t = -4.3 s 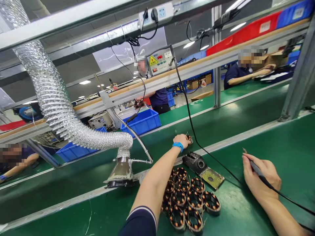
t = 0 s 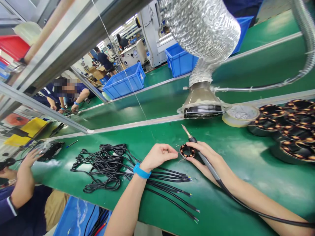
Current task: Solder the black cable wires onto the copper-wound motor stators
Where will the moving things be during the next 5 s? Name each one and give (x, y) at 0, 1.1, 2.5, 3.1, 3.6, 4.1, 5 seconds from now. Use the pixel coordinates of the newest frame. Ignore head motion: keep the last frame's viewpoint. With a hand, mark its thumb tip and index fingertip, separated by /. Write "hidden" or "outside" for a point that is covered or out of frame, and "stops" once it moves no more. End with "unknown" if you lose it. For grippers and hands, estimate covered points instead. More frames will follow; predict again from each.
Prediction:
soldering iron: (206, 161) (207, 159) (206, 165) (198, 164) (189, 168) (193, 164) (221, 163)
copper-wound motor stator: (188, 151) (189, 150) (184, 153) (186, 158) (180, 158) (184, 153) (185, 152)
left hand: (180, 155)/(177, 154) (181, 148)/(186, 157) (179, 160)/(181, 158) (176, 156)/(176, 156) (178, 163)/(185, 160) (178, 160)/(179, 161) (174, 148)/(175, 151)
right hand: (190, 156)/(188, 144) (190, 153)/(187, 140) (187, 155)/(185, 144) (183, 160)/(181, 150) (175, 160)/(171, 150) (179, 155)/(176, 148) (198, 151)/(191, 149)

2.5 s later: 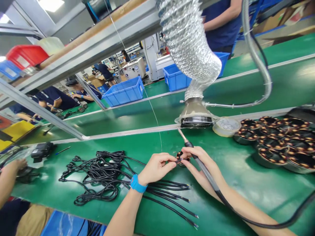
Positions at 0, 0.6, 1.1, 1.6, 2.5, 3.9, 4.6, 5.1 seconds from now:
soldering iron: (203, 167) (196, 167) (189, 169) (192, 166) (215, 165) stops
left hand: (178, 164)/(180, 163) (176, 160)/(176, 161) (177, 167)/(183, 165) (178, 164)/(178, 166) (173, 154)/(174, 157) stops
right hand: (186, 159)/(184, 148) (183, 163)/(182, 153) (175, 163)/(172, 153) (179, 159)/(176, 152) (195, 155)/(189, 154) stops

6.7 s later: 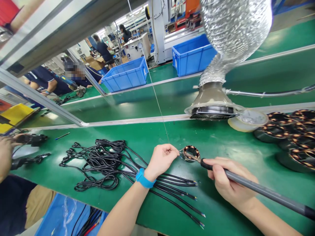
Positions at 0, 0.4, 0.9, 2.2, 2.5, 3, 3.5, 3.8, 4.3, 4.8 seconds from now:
soldering iron: (244, 182) (239, 183) (237, 178) (199, 166) (200, 168) (205, 168) (210, 164) (214, 165) (237, 186) (208, 157)
left hand: (177, 153)/(180, 156) (178, 153)/(180, 157) (178, 153)/(180, 157) (181, 151)/(181, 156) (182, 156)/(181, 160) (183, 154)/(180, 159) (185, 154)/(180, 157) (186, 155)/(181, 157) (184, 156)/(180, 158) (183, 154)/(179, 157)
right hand: (213, 164)/(205, 162) (209, 164)/(201, 163) (207, 162)/(201, 161) (186, 154)/(180, 145) (188, 156)/(182, 148) (192, 158)/(187, 148) (194, 153)/(192, 144) (195, 155)/(196, 143) (211, 166)/(205, 161) (188, 155)/(193, 138)

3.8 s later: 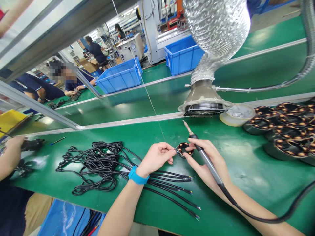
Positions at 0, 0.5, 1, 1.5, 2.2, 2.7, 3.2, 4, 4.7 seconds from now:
soldering iron: (206, 159) (226, 177) (201, 151) (209, 152) (227, 168) (230, 168) (229, 170) (230, 169) (200, 155)
right hand: (188, 150)/(189, 139) (202, 160)/(197, 156) (182, 152)/(186, 134) (190, 149)/(193, 133) (203, 157)/(196, 157) (207, 157)/(200, 155) (204, 158)/(197, 157) (208, 156)/(200, 151) (189, 153)/(186, 136)

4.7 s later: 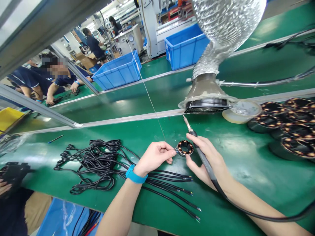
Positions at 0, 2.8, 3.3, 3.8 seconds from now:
soldering iron: (202, 155) (201, 153) (193, 145) (186, 138)
copper-wound motor stator: (185, 148) (188, 146) (184, 140) (180, 135)
black power cable: (135, 155) (149, 167) stops
thin solder wire: (150, 98) (138, 78) (144, 87) (140, 95)
left hand: (180, 152)/(175, 154) (151, 130)/(161, 123) (151, 134)/(155, 136) (146, 130)/(151, 130)

